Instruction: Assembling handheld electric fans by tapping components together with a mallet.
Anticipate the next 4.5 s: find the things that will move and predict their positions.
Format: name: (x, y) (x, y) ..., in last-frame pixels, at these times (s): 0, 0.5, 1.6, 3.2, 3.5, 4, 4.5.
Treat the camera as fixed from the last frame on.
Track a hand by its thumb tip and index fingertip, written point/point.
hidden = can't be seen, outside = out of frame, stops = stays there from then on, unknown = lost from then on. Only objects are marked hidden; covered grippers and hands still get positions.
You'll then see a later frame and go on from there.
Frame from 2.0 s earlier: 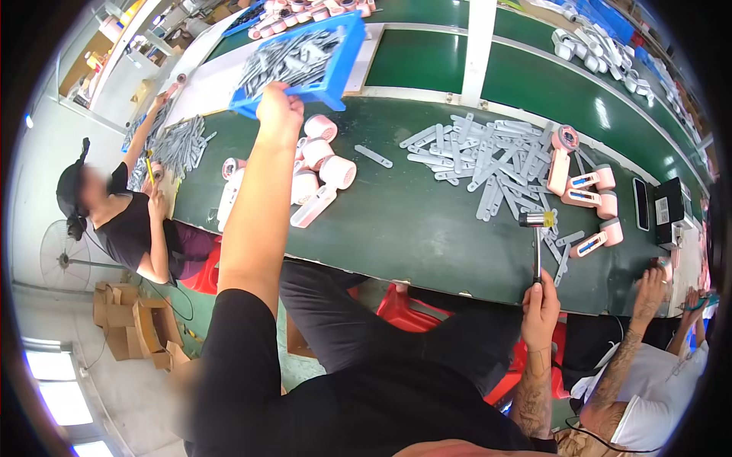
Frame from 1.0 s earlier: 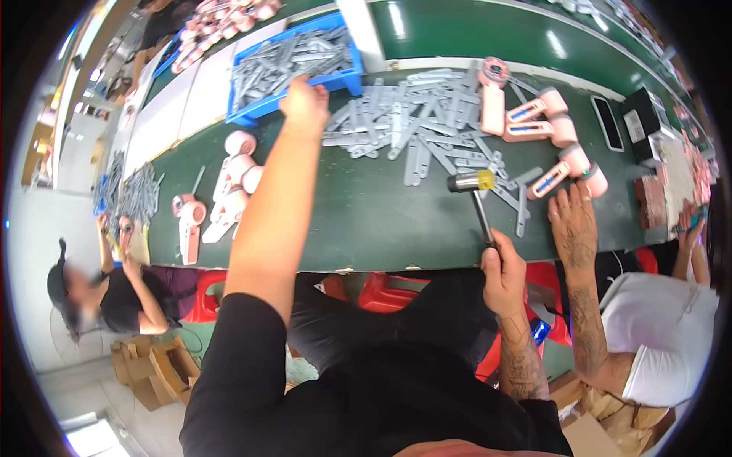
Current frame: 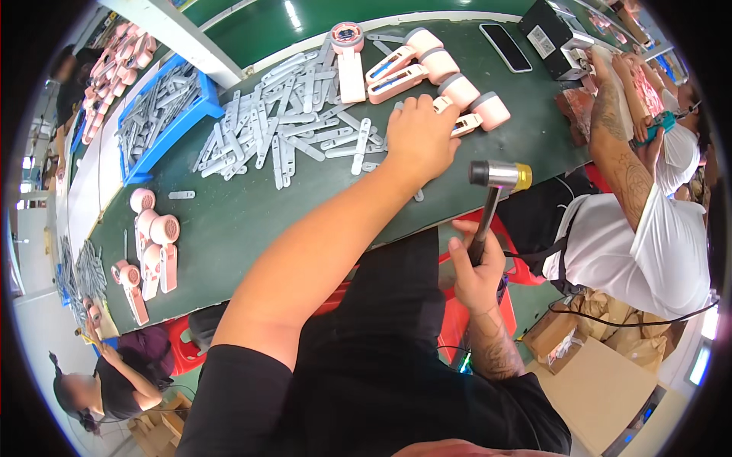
yellow and black mallet: (494, 197) (530, 166) (354, 158) (320, 228) (328, 223) (332, 229) (336, 230)
pink handheld fan: (477, 118) (299, 241) (194, 283) (238, 265) (250, 260) (265, 253) (271, 256)
pink handheld fan: (450, 99) (314, 191) (264, 212) stops
gray plastic cover strip: hidden hidden (269, 246) (290, 241) (293, 240) (288, 245) (291, 247)
left hand: (453, 142)/(449, 115) (323, 247)/(311, 219) (270, 249)/(266, 241) (288, 244)/(284, 243) (290, 247)/(285, 244) (297, 246)/(288, 241) (303, 252)/(288, 234)
right hand: (448, 240)/(452, 223) (459, 222)/(467, 203) (345, 238)/(347, 222) (368, 271)/(348, 239) (365, 272)/(352, 239) (385, 278)/(362, 243) (385, 276)/(359, 243)

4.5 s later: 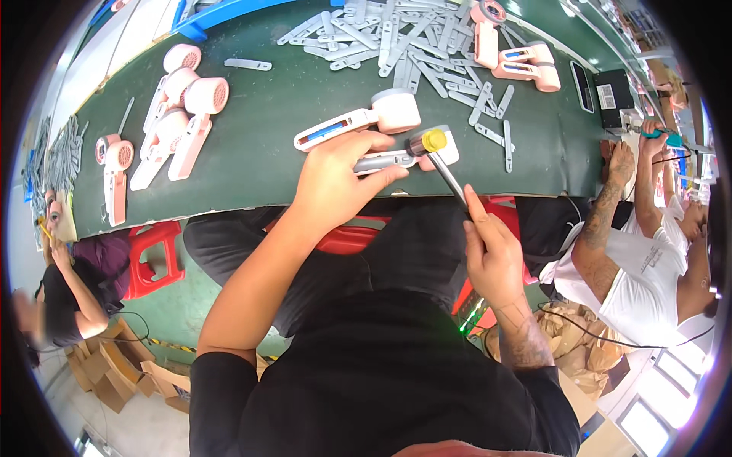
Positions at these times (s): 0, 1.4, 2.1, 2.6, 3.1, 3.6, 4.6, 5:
yellow and black mallet: (439, 163) (425, 153) (479, 141) (497, 157) (473, 147) (464, 139) (413, 104) (417, 83)
pink handheld fan: (412, 157) (399, 156) (187, 133) (184, 127) stops
gray plastic cover strip: (382, 162) (374, 163) (171, 153) hidden hidden hidden hidden hidden
gray plastic cover strip: (248, 64) (248, 64) (248, 64) (286, 86) (336, 118) (335, 118) (345, 110) (321, 121)
left hand: (395, 172)/(385, 148) (360, 183)/(349, 152) (182, 138)/(156, 134) (302, 62)/(303, 50) (340, 118)/(341, 110) (345, 117)/(346, 105) (366, 120)/(357, 107) (327, 136)/(311, 122)
right hand: (468, 223)/(468, 183) (463, 214)/(459, 173) (482, 202)/(491, 167) (489, 210)/(497, 181) (476, 207)/(484, 174) (470, 202)/(478, 166) (452, 163)/(441, 128) (445, 164)/(436, 124)

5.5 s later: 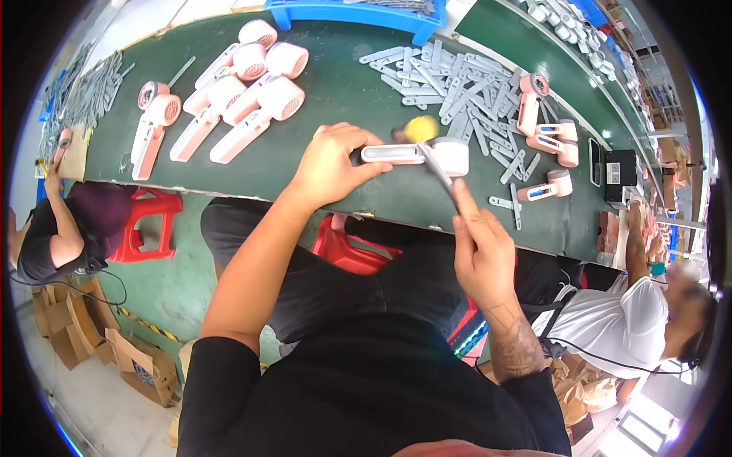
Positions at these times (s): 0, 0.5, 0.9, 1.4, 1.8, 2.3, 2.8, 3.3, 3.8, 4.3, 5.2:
yellow and black mallet: (430, 153) (389, 159) (600, 177) (575, 149) (513, 152) (524, 191) (405, 240) (444, 119) (443, 121) (441, 122) (465, 173)
pink handheld fan: (421, 154) (423, 155) (398, 155) (263, 94) (286, 90) stops
pink handheld fan: (547, 189) (547, 189) (551, 192) (534, 181) (454, 207) (436, 180) (425, 168) (428, 169) stops
gray plastic cover strip: (392, 153) (400, 153) (370, 156) (251, 110) hidden hidden hidden hidden hidden hidden hidden
left hand: (384, 169)/(376, 149) (386, 167)/(375, 114) (349, 168)/(349, 146) (244, 128)/(228, 110) (458, 211)/(467, 165) (420, 192)/(438, 168) (429, 231)/(438, 220) (401, 182)/(414, 161) (398, 174)/(401, 160) (402, 167)/(411, 159) (408, 168)/(408, 162)
right hand: (451, 225)/(444, 186) (435, 212)/(424, 175) (558, 198)/(566, 188) (553, 178)/(561, 173) (475, 203)/(494, 198) (511, 227)/(519, 226) (443, 233)/(442, 215) (447, 175)/(456, 158) (446, 174)/(454, 157) (444, 175)/(452, 157) (487, 233)/(489, 198)

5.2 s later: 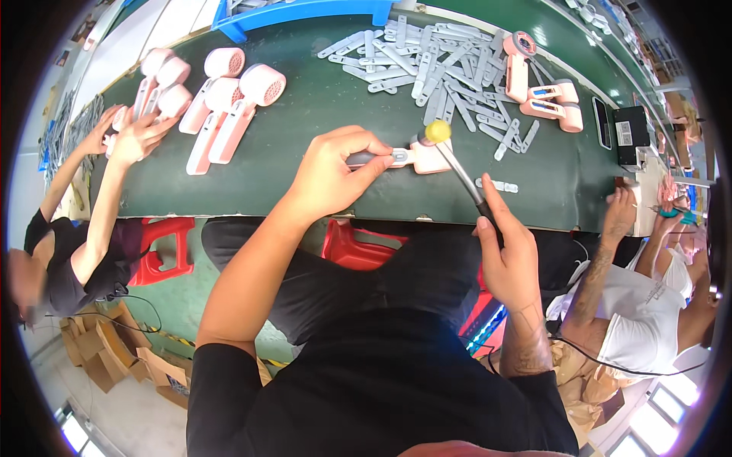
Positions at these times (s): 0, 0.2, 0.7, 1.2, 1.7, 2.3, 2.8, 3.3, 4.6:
yellow and black mallet: (448, 155) (448, 155) (470, 135) (388, 151) (402, 167) (583, 114) (605, 173) (538, 143) (480, 164)
pink handheld fan: (408, 157) (409, 157) (404, 156) (405, 152) (404, 151) (299, 127) (261, 115) stops
pink handheld fan: hidden (553, 160) (553, 160) (553, 160) (553, 160) (558, 158) (556, 203) (496, 208) (456, 178)
gray plastic cover strip: (498, 185) (498, 185) (498, 185) (498, 185) (498, 185) (498, 185) (498, 185) (421, 154) (419, 184)
left hand: (385, 160)/(385, 153) (384, 160)/(382, 155) (373, 173)/(359, 142) (365, 175)/(349, 145) (364, 174)/(345, 129) (273, 148)/(271, 137) (468, 185)/(472, 174) (407, 156)/(407, 149) (423, 181)/(420, 177)
right hand: (481, 219)/(480, 180) (474, 224)/(469, 184) (475, 224)/(476, 181) (430, 222)/(413, 179) (444, 224)/(432, 180) (563, 144)/(574, 133) (565, 194)/(572, 191) (497, 197)/(516, 187) (500, 223)/(505, 190)

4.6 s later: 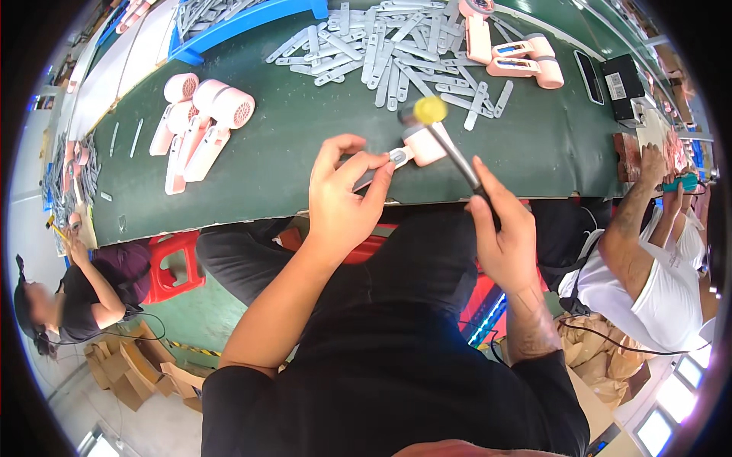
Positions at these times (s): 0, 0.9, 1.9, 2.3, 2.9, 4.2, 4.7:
yellow and black mallet: (441, 136) (404, 174) (535, 17) (547, 22) (555, 39) (569, 91) (446, 48)
pink handheld fan: (180, 143) (180, 143) (180, 143) (183, 123) (128, 161) hidden hidden
pink handheld fan: (199, 121) (199, 121) (199, 121) (205, 114) (143, 135) hidden hidden
pink handheld fan: (220, 129) (220, 129) (220, 129) (227, 118) (149, 126) hidden hidden
pink handheld fan: (406, 154) (400, 154) (389, 157) (242, 141) (157, 144) (123, 150) (123, 150)
pink handheld fan: (530, 70) (530, 70) (519, 69) (531, 74) (534, 90) (511, 166) (403, 177)
pink handheld fan: (524, 48) (524, 48) (521, 50) (531, 54) (533, 70) (531, 121) (408, 126)
pink handheld fan: (173, 107) (173, 107) (173, 107) (176, 106) (141, 106) (130, 103) (130, 103)
gray plastic cover strip: (379, 168) (363, 176) (364, 166) hidden hidden hidden hidden
left hand: (384, 164)/(380, 160) (370, 188)/(352, 176) (356, 178)/(348, 159) (260, 163)/(230, 117) (169, 147)/(146, 129) (537, 172)/(562, 152) (366, 192)/(369, 174)
right hand: (475, 197)/(474, 159) (458, 229)/(442, 188) (525, 65)/(545, 50) (536, 45)/(559, 47) (549, 65)/(558, 72) (545, 121)/(554, 128) (424, 120)/(460, 126)

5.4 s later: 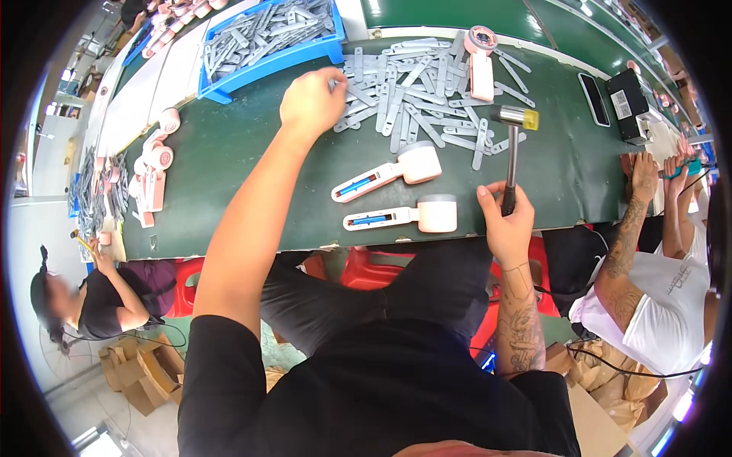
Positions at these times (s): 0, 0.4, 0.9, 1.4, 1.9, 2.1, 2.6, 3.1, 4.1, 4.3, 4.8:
yellow and black mallet: (514, 139) (501, 143) (462, 139) (462, 137) (445, 213) (443, 212) (429, 219) (379, 231) (507, 161) (491, 164) (427, 93)
pink handheld fan: (409, 215) (408, 214) (414, 211) (417, 210) (420, 211) (421, 211) (420, 210) (423, 208) (257, 218) (192, 178) hidden
gray plastic cover strip: (336, 85) (335, 88) (388, 214) (389, 215) (391, 215) (391, 215) (383, 216) (392, 214) (236, 237) hidden hidden
left hand: (347, 89)/(338, 90) (347, 92)/(329, 96) (385, 220)/(389, 210) (397, 220)/(394, 212) (397, 218)/(395, 211) (398, 218)/(395, 212) (376, 232)/(367, 212) (380, 232)/(366, 208) (233, 248)/(218, 238) (197, 180)/(185, 178) (292, 138)/(287, 137)
right hand: (480, 185)/(488, 193) (453, 202)/(467, 195) (422, 210)/(450, 194) (426, 209)/(455, 194) (484, 266)/(480, 230) (480, 269)/(474, 234) (468, 273)/(456, 236) (436, 274)/(415, 241) (512, 223)/(514, 193) (500, 226)/(501, 197) (432, 160)/(448, 137)

